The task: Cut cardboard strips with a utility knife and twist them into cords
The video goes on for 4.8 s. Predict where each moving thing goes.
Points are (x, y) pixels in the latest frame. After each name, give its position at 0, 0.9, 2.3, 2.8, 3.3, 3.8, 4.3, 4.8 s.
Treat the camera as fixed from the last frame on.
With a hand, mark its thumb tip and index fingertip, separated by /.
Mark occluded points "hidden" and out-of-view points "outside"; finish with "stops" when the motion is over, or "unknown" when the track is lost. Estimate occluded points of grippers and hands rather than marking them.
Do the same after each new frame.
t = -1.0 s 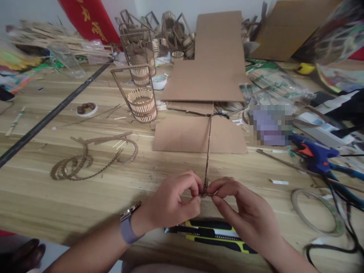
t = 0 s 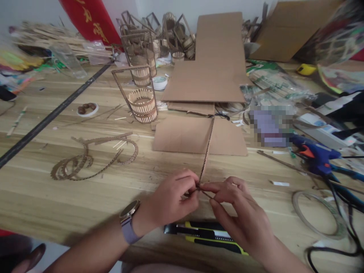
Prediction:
thin corrugated cardboard strip: (207, 152) (204, 155) (205, 162) (205, 166) (202, 166) (206, 172) (206, 175) (201, 179)
flat brown paper liner strip: hidden hidden (220, 196) (239, 196) (238, 205) (254, 204) (256, 221) (260, 205)
left hand: (194, 192)/(192, 200) (202, 192)/(201, 203) (204, 190)/(197, 198) (201, 195)/(193, 207) (205, 192)/(196, 200) (200, 194)/(190, 206) (203, 195)/(197, 207) (207, 199)/(198, 200)
right hand: (217, 200)/(217, 208) (214, 198)/(211, 201) (219, 199)/(215, 194) (221, 193)/(215, 194) (218, 202)/(216, 203) (224, 194)/(217, 192) (215, 198)/(211, 200) (220, 197)/(215, 195)

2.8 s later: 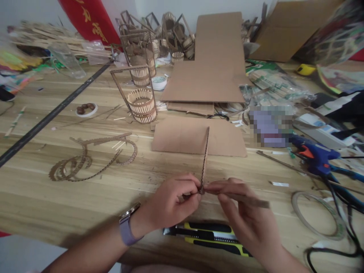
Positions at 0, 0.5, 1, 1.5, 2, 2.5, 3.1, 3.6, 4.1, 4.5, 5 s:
thin corrugated cardboard strip: (204, 167) (202, 167) (205, 173) (205, 175) (201, 180) (198, 180) (200, 184) (202, 185) (200, 189) (200, 189) (200, 194)
flat brown paper liner strip: (238, 197) (237, 206) (253, 205) (255, 223) (259, 207) (243, 242) (264, 194) (263, 230) (274, 221) (269, 241) (275, 224)
left hand: (200, 197)/(192, 209) (204, 193)/(195, 201) (199, 195)/(189, 207) (202, 196)/(196, 208) (206, 200)/(197, 202) (192, 196)/(189, 202) (194, 200)/(188, 202) (198, 198)/(193, 204) (203, 203)/(194, 204) (196, 199)/(191, 206) (204, 204)/(193, 202)
right hand: (220, 194)/(214, 195) (217, 203)/(215, 205) (223, 195)/(216, 193) (214, 199)/(210, 201) (219, 198)/(214, 197) (206, 202)/(205, 208) (219, 191)/(210, 197) (211, 201)/(209, 205) (217, 199)/(218, 201) (212, 200)/(208, 203) (217, 200)/(216, 201)

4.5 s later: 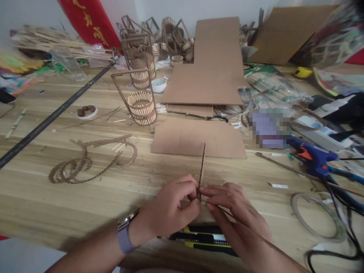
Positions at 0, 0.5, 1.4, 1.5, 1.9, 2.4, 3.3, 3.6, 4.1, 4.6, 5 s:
thin corrugated cardboard strip: (199, 191) (199, 196) (201, 202) (199, 198) (198, 199) (198, 201) (182, 224) (170, 236) (175, 231) (167, 237) (170, 234)
flat brown paper liner strip: (267, 243) (273, 225) (277, 226) (277, 227) (274, 232) (277, 237) (283, 232) (280, 234) (282, 218) (284, 217) (283, 212)
left hand: (196, 201)/(190, 208) (203, 206)/(192, 204) (205, 213)/(192, 208) (203, 206)/(191, 207) (196, 205)/(187, 211) (204, 209)/(190, 208) (205, 206)/(191, 206) (200, 205)/(188, 211) (206, 207)/(190, 209) (197, 204)/(187, 211) (203, 199)/(191, 205)
right hand: (211, 202)/(207, 205) (216, 202)/(214, 203) (219, 205)/(219, 207) (215, 209)/(216, 209) (216, 203)/(211, 203) (218, 211)/(216, 211) (215, 207)/(212, 206) (211, 204)/(209, 207) (218, 202)/(214, 201) (218, 197)/(213, 197) (213, 201)/(212, 201)

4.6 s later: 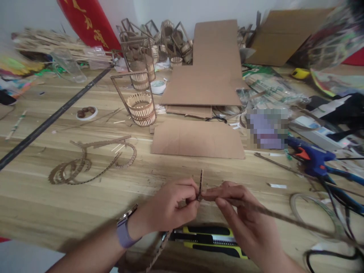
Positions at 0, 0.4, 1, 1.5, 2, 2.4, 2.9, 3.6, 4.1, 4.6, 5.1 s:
thin corrugated cardboard strip: (167, 237) (168, 235) (166, 238) (164, 241) (157, 242) (155, 243) (153, 245) (153, 246) (152, 248) (208, 207) (85, 155)
flat brown paper liner strip: (282, 217) (281, 212) (281, 211) (280, 211) (281, 237) (280, 224) (284, 218) (286, 195) (261, 152) (244, 146) (248, 146)
left hand: (196, 204)/(186, 211) (202, 199)/(191, 205) (202, 206)/(191, 208) (196, 202)/(189, 211) (202, 199)/(191, 205) (196, 200)/(187, 210) (197, 197)/(191, 208) (201, 198)/(191, 210) (203, 198)/(197, 211) (199, 212)/(199, 228) (110, 159)/(114, 165)
right hand: (217, 197)/(212, 197) (212, 201)/(211, 201) (217, 199)/(215, 199) (214, 198)/(210, 199) (211, 205)/(209, 201) (219, 201)/(213, 199) (215, 200)/(210, 197) (221, 193)/(220, 199) (223, 186)/(219, 193) (224, 193)/(228, 203) unknown

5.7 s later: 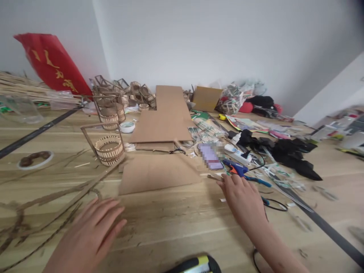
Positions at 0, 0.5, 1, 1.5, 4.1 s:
flat brown paper liner strip: (200, 171) (205, 180) (222, 172) (241, 162) (241, 162)
cardboard sheet with angled corners: (158, 172) (158, 172) (158, 172) (161, 172) (180, 218)
narrow rectangular cardboard piece: (155, 146) (155, 146) (155, 146) (155, 146) (172, 161)
left hand: (124, 227)/(124, 211) (130, 226)/(131, 218) (131, 227)/(134, 223) (152, 174)/(148, 157) (147, 247)/(158, 226)
right hand: (222, 180)/(225, 185) (216, 189)/(219, 194) (218, 175)/(221, 172) (184, 192)/(182, 187) (195, 171)/(199, 175)

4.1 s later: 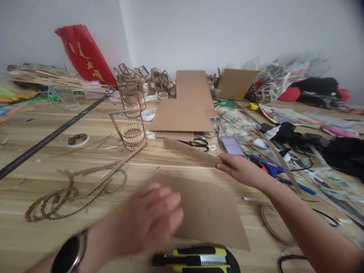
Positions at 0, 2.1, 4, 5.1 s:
cardboard sheet with angled corners: (199, 209) (187, 174) stops
narrow rectangular cardboard piece: (192, 152) (186, 192) (187, 193) (185, 192)
left hand: (166, 228)/(177, 212) (145, 192)/(154, 188) (142, 191)/(150, 188) (143, 189)/(149, 190)
right hand: (216, 165)/(220, 170) (228, 192)/(219, 182) unknown

